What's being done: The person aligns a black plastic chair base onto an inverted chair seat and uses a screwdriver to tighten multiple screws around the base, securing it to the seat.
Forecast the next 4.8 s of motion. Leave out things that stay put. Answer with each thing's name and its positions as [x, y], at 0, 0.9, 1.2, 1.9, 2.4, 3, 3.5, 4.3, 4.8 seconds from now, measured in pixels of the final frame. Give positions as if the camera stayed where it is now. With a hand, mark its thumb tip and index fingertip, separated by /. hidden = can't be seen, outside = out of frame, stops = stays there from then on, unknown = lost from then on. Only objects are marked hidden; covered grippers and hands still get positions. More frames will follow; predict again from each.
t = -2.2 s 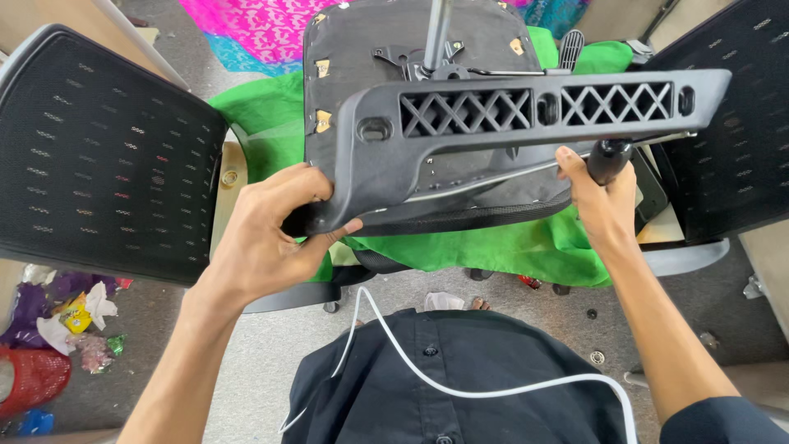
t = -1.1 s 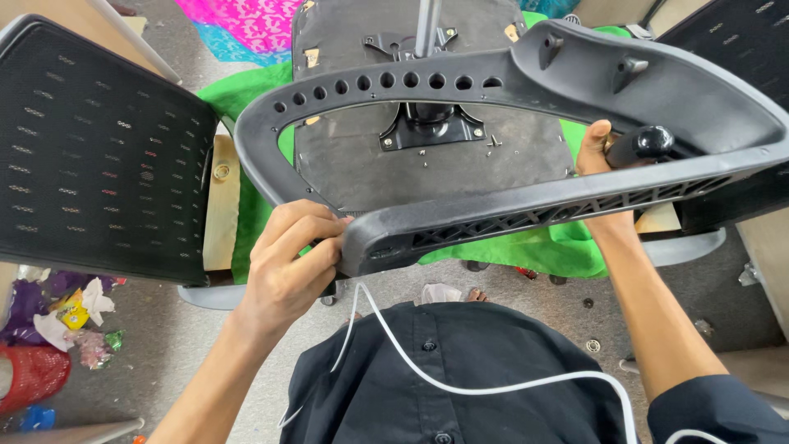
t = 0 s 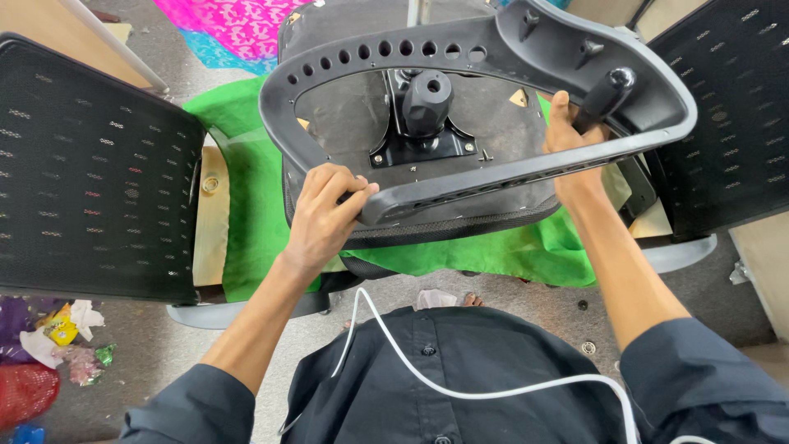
black-handled screwdriver: [592, 111] [622, 161] [598, 172] [592, 175] [598, 169] [599, 204] [598, 185] [547, 167] [511, 177]
left hand: [367, 196]/[371, 185] [375, 186]/[375, 177] [369, 194]/[380, 177] [326, 139]/[346, 152] [329, 140]/[349, 157] [281, 149]/[306, 167] [284, 138]/[303, 154] [315, 165]/[250, 153] [311, 169]/[300, 162]
right hand: [558, 89]/[554, 126] [578, 159]/[581, 132] [591, 169]/[593, 151] [586, 180]/[597, 167] [580, 179]/[600, 161] [602, 159]/[615, 170] [606, 152]/[596, 170] [520, 167]/[531, 184] [486, 185]/[500, 167]

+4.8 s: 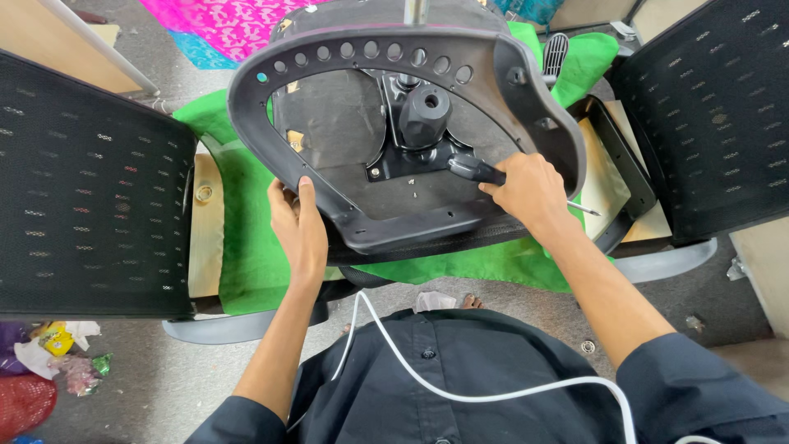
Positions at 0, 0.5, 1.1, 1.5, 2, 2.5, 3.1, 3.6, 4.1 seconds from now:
black-handled screwdriver: [508, 181] [512, 172] [507, 176] [500, 169] [501, 173] [460, 178] [384, 199] [387, 195] [385, 189]
left hand: [305, 180]/[295, 173] [310, 182]/[301, 177] [329, 186]/[314, 179] [330, 186]/[320, 179] [339, 198]/[329, 185] [338, 198]/[332, 183] [347, 210]/[344, 181] [346, 210]/[342, 178] [351, 210]/[342, 185]
right hand: [483, 190]/[496, 172] [481, 185]/[503, 175] [483, 181]/[494, 164] [478, 169]/[489, 164] [486, 175]/[493, 166] [439, 183]/[461, 180] [366, 212]/[374, 192] [367, 209]/[375, 191] [364, 200]/[373, 182]

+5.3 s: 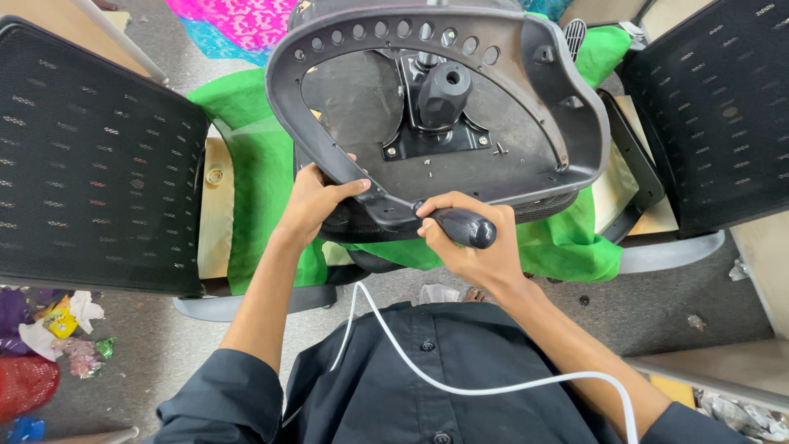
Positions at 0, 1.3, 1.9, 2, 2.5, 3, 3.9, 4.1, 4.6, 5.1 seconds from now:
black-handled screwdriver: [449, 222] [425, 224] [429, 206] [427, 209] [430, 211] [424, 208] [420, 211] [419, 209] [419, 214] [419, 223]
left hand: [365, 185]/[354, 160] [359, 178]/[359, 166] [361, 180]/[362, 156] [360, 180]/[357, 152] [361, 181]/[352, 147] [362, 179]/[353, 148] [363, 177]/[342, 141] [363, 175]/[344, 141] stops
right hand: [429, 222]/[423, 212] [404, 233]/[417, 209] [414, 218]/[434, 189] [424, 227]/[432, 191] [418, 205]/[438, 214] [439, 231]/[443, 198] [431, 241]/[440, 210] [413, 212]/[421, 196] [419, 235]/[426, 201] [421, 225]/[428, 255]

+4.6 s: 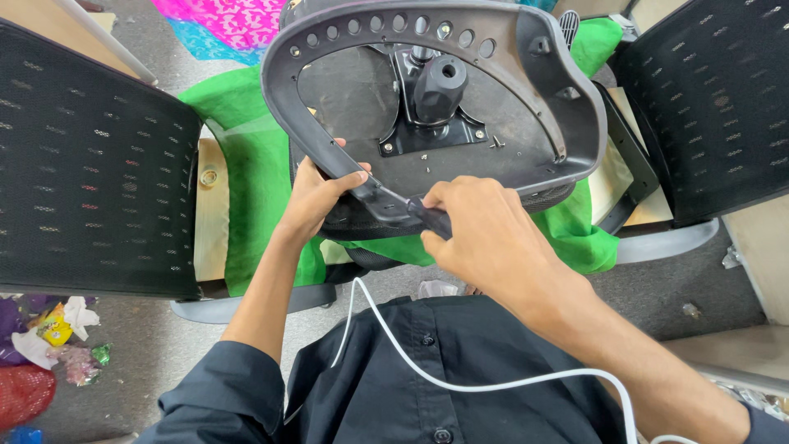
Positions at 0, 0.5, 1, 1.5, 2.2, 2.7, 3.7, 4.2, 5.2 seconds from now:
black-handled screwdriver: [422, 213] [420, 222] [424, 222] [412, 217] [413, 208] [408, 215] [411, 223] stops
left hand: [362, 176]/[341, 142] [361, 179]/[344, 146] [345, 171]/[269, 101] [359, 186]/[360, 178] [360, 183]/[369, 179] stops
right hand: [422, 235]/[428, 200] [423, 224]/[430, 254] [415, 253]/[439, 217] [413, 235]/[416, 212] [396, 234]/[410, 187] [408, 232]/[410, 212] [400, 263]/[417, 227] [406, 253]/[404, 261] [418, 258]/[426, 252]

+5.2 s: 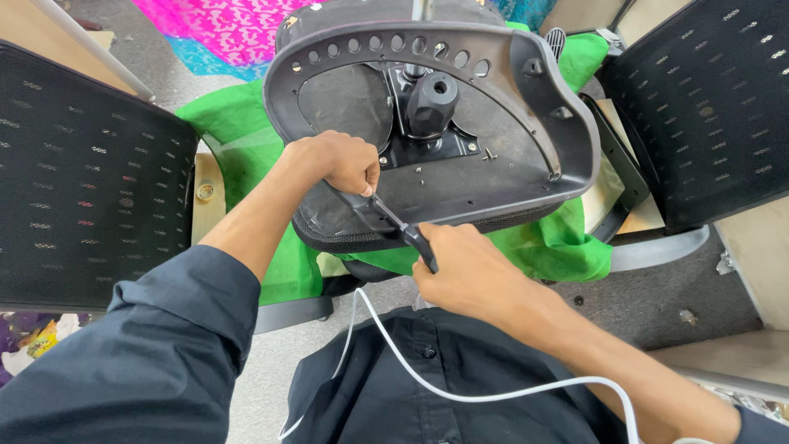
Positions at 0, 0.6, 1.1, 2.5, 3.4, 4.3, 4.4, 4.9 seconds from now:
black-handled screwdriver: [412, 236] [409, 242] [417, 252] [410, 241] [412, 248] [404, 244] stops
right hand: [420, 263]/[428, 257] [410, 231]/[402, 243] [419, 232]/[402, 256] [425, 239]/[399, 248] [423, 242]/[402, 257] [410, 231]/[395, 250] [408, 234]/[395, 252] [412, 230]/[394, 237]

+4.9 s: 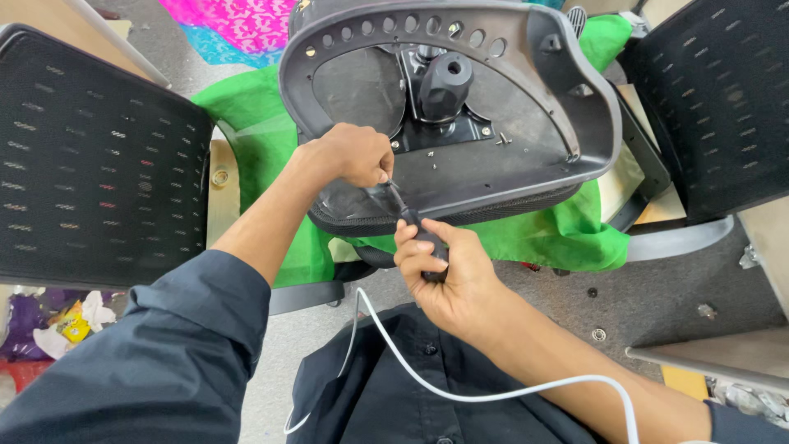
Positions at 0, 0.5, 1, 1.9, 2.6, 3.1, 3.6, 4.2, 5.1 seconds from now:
right hand: [425, 220]/[407, 226] [439, 210]/[412, 236] [415, 233]/[403, 246] [427, 208]/[417, 230] [437, 214]/[412, 219] [422, 217]/[410, 233] [421, 222]/[405, 237] [434, 212]/[407, 226] [415, 209]/[398, 228]

